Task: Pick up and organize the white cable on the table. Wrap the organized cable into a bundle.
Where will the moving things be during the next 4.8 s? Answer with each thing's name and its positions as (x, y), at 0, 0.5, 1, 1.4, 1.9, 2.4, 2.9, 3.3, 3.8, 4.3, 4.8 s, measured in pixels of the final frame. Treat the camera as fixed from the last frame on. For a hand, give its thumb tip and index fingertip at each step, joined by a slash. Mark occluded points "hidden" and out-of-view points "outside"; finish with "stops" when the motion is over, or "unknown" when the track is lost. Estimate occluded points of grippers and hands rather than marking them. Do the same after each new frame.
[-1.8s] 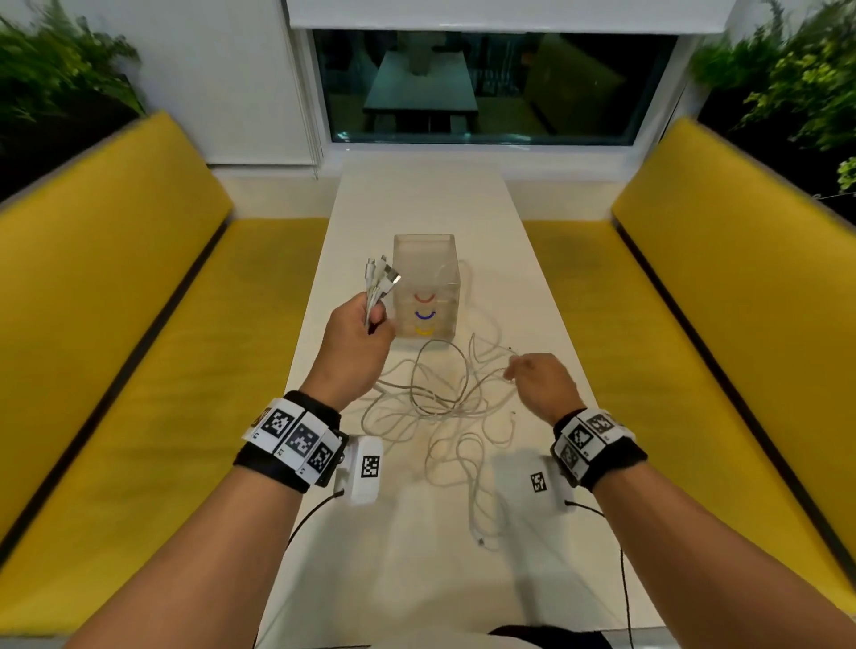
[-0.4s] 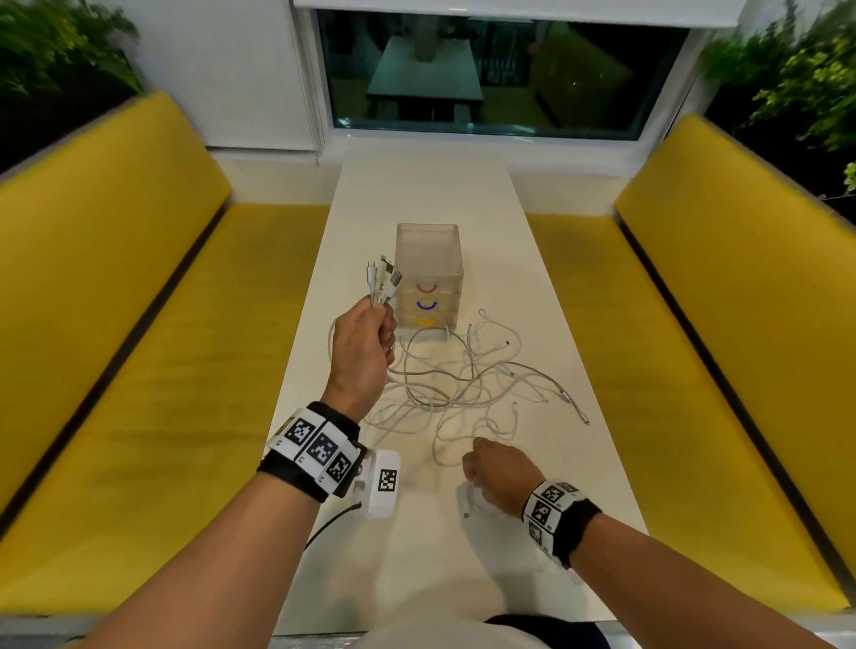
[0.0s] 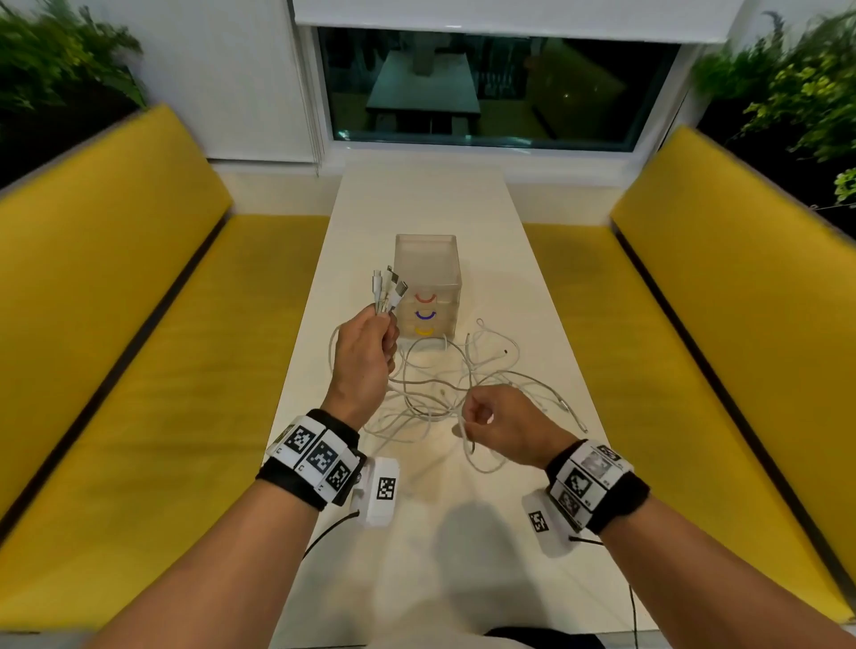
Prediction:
white cable bundle: (431, 377) (434, 386) (440, 392) (438, 384) (445, 383) (443, 391) (434, 382) (424, 381) (436, 389) (444, 416) (442, 423)
left hand: (383, 324)/(387, 339) (446, 341)/(438, 349) (457, 363)/(441, 369) (445, 360)/(423, 364) (427, 322)/(439, 333) (435, 322)/(448, 328) (396, 299)/(417, 319) (297, 213)/(320, 232) (395, 271)/(403, 310) (405, 315)/(415, 349) (358, 332)/(373, 349)
right hand: (458, 428)/(470, 428) (446, 385)/(446, 391) (452, 375)/(453, 396) (494, 347)/(489, 360) (470, 338)/(456, 335) (447, 339)/(466, 343) (447, 375)/(457, 394) (512, 393)/(525, 415) (486, 377)/(479, 322) (425, 383)/(438, 423) (449, 419)/(482, 448)

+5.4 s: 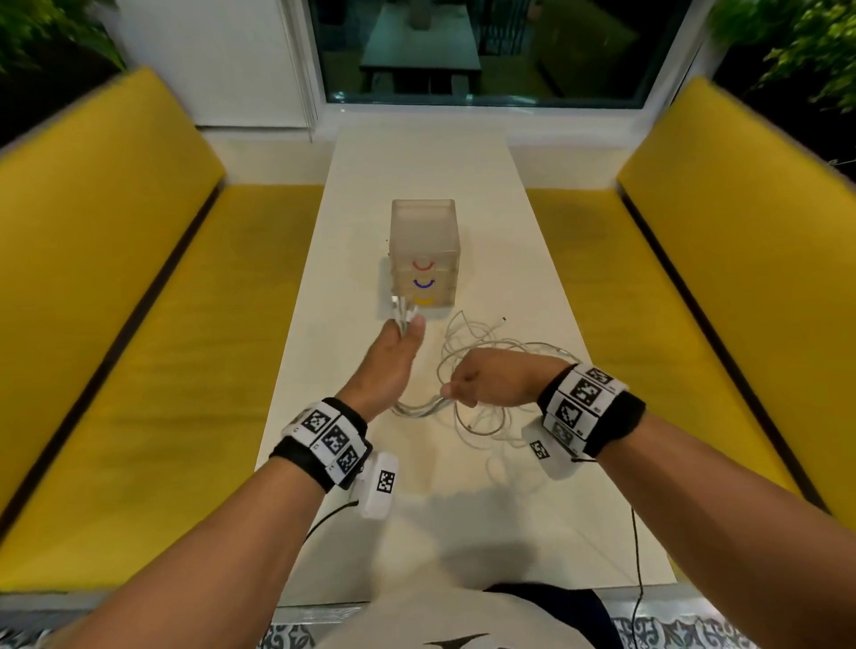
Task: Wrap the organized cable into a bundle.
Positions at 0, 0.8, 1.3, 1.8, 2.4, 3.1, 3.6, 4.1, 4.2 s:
white cable bundle: (441, 395) (466, 401) (442, 359) (424, 319) (417, 368) (417, 390) (429, 374) (430, 361) (428, 358)
left hand: (420, 313)/(420, 337) (449, 346)/(443, 399) (413, 348)/(383, 380) (387, 321)/(387, 356) (421, 316)/(423, 344) (385, 297)/(384, 337) (449, 333)/(424, 354) (445, 353)/(441, 374) (439, 349)/(439, 369)
right hand: (442, 387)/(475, 403) (438, 389)/(470, 399) (456, 355)/(504, 360) (457, 316)/(469, 349) (417, 363)/(417, 385) (446, 401)/(475, 428) (457, 366)/(467, 388) (451, 341)/(452, 332) (443, 338)/(455, 336)

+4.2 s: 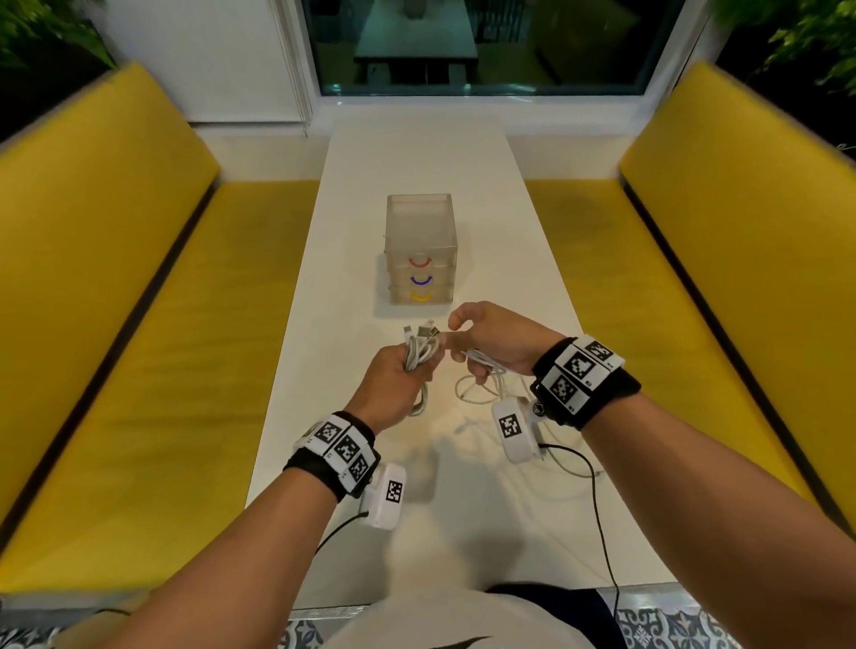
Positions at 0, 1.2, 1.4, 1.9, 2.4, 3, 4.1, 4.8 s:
white cable bundle: (424, 359) (414, 366) (410, 366) (408, 355) (391, 360) (382, 353) (416, 357) (387, 338)
left hand: (436, 350)/(436, 370) (413, 309)/(431, 359) (431, 309)/(430, 342) (416, 320)/(412, 341) (402, 307)/(409, 319) (385, 290)/(387, 310) (440, 359)/(442, 360) (407, 319)/(401, 339)
right hand: (440, 338)/(451, 336) (428, 324)/(424, 357) (413, 350)/(411, 366) (401, 393)/(411, 391) (406, 405)/(431, 438) (451, 367)/(452, 377) (438, 349)/(445, 334) (469, 300)/(452, 311)

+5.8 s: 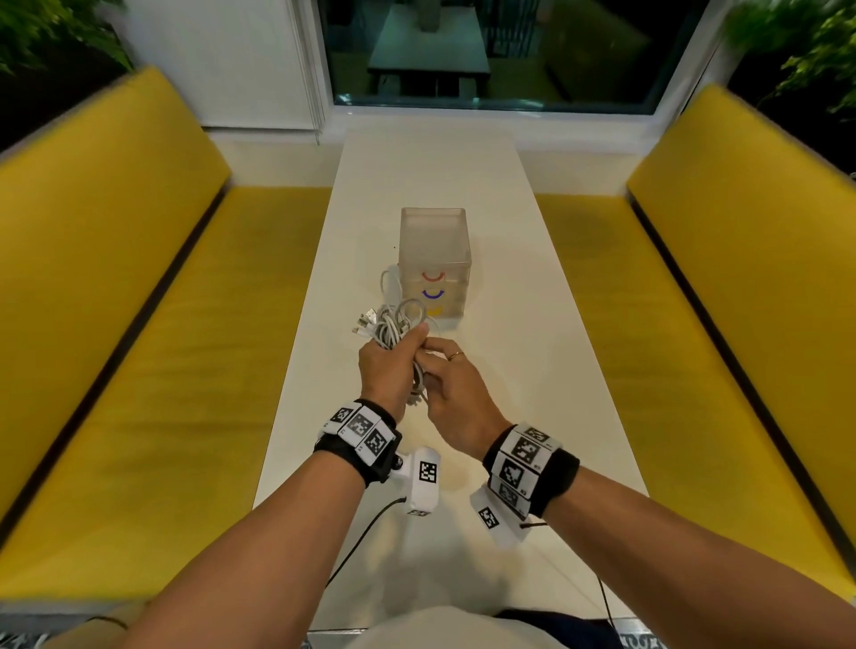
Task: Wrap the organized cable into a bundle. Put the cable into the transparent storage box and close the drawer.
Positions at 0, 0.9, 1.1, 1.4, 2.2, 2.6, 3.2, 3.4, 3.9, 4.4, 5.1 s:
white cable bundle: (399, 341) (394, 349) (405, 351) (414, 357) (424, 366) (422, 362) (411, 354) (408, 349) (371, 280) (364, 254) (432, 271)
transparent drawer with red handle: (433, 256) (433, 256) (433, 256) (433, 256) (433, 256) (433, 256) (433, 256) (433, 256) (433, 256) (434, 256) (440, 290)
left hand: (427, 329)/(423, 342) (417, 341)/(419, 347) (428, 347)/(425, 359) (439, 344)/(436, 360) (460, 357)/(454, 373) (445, 346)/(442, 371) (435, 347)/(434, 366) (435, 343)/(432, 365) (399, 270)/(390, 297) (388, 241)/(381, 263) (443, 275)/(424, 268)
right hand: (435, 384)/(402, 356) (462, 390)/(460, 395) (464, 364)/(460, 358) (442, 376)/(445, 373) (456, 373)/(451, 379) (457, 389)/(434, 392) (431, 391)/(433, 398) (428, 397)/(428, 402) (443, 304)/(440, 308) (436, 284)/(433, 282) (438, 326)/(430, 335)

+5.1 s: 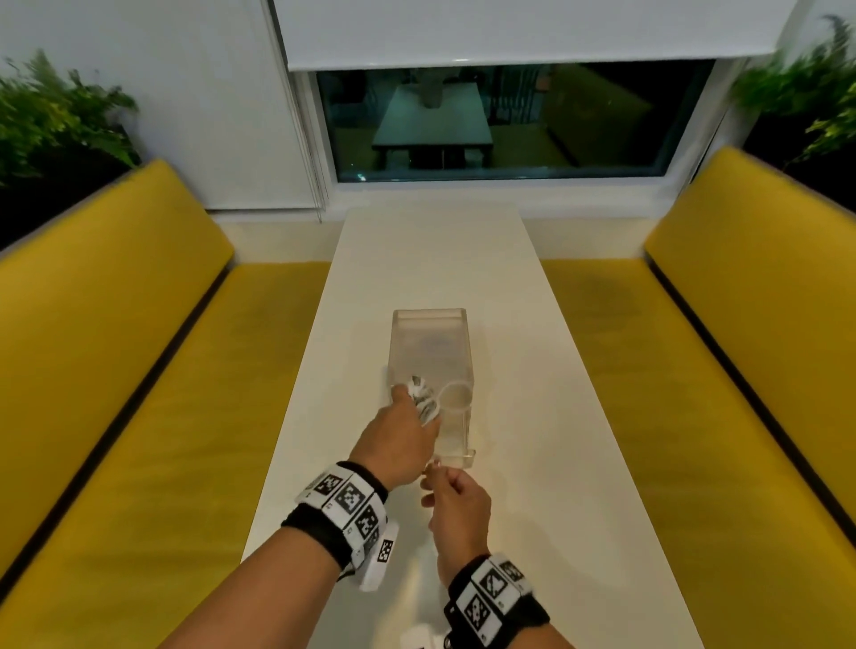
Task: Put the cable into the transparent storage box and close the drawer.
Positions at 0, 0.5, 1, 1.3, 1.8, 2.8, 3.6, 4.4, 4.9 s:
white cable bundle: (424, 404) (436, 411) (437, 415) (440, 410) (441, 406) (445, 411) (447, 404) (449, 395) (439, 393)
left hand: (438, 412)/(415, 398) (421, 422)/(407, 405) (433, 411)/(423, 405) (427, 417)/(429, 422) (437, 398)/(428, 408) (444, 418)/(441, 405) (432, 427)/(436, 423) (430, 438)/(450, 400) (449, 422)/(442, 402)
right hand: (435, 471)/(424, 483) (439, 478)/(427, 490) (439, 474)/(433, 480) (439, 474)/(435, 481) (438, 470)/(439, 486) (442, 464)/(438, 472) stops

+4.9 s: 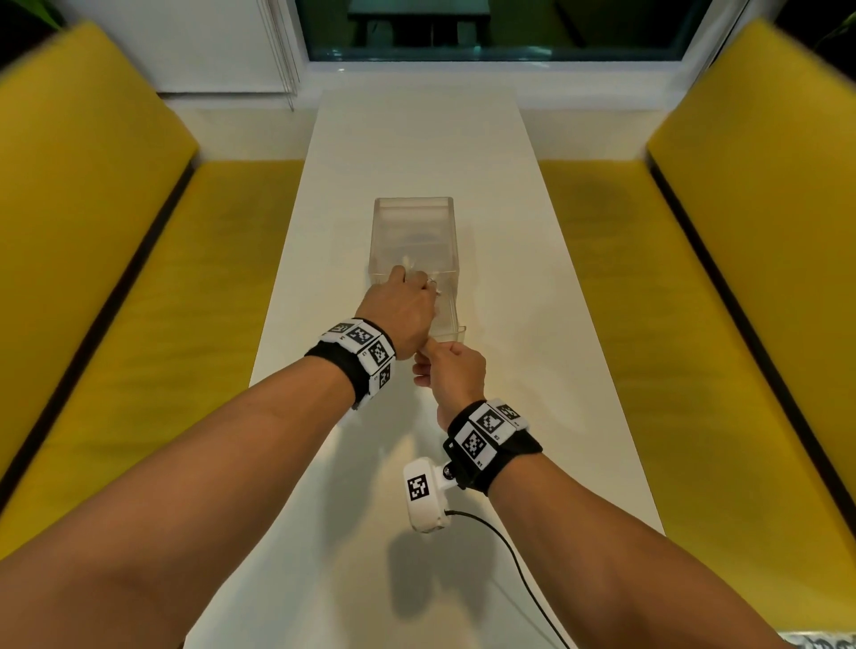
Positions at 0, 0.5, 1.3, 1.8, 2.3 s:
white cable bundle: (423, 281) (419, 302) (419, 298) stops
left hand: (433, 309)/(426, 290) (400, 312)/(412, 284) (400, 330)/(399, 325) (411, 316)/(410, 306) (406, 320)/(403, 307)

